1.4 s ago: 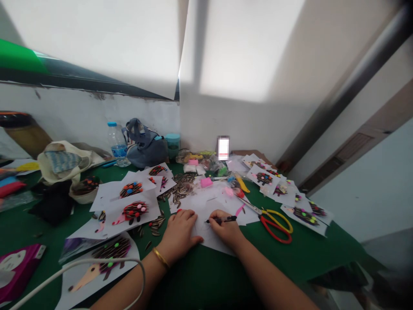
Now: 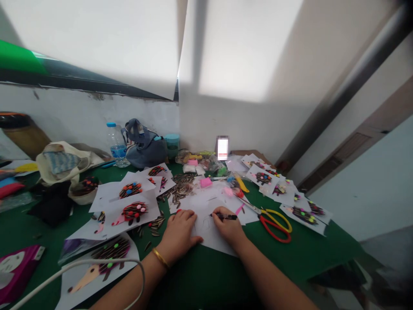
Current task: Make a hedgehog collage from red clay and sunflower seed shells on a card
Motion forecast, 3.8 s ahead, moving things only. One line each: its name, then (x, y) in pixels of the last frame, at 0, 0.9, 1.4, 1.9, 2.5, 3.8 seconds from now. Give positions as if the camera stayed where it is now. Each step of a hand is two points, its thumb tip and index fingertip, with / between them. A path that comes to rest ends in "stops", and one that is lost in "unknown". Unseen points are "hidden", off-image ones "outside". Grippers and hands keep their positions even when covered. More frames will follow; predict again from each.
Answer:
black marker pen: (224, 216) (237, 216) (229, 223) (230, 222) (238, 217) (238, 222)
right hand: (215, 214)/(213, 215) (227, 218)/(226, 221) (217, 224)/(216, 226) (219, 222)/(218, 225) (228, 217)/(227, 220) (228, 220)/(227, 223)

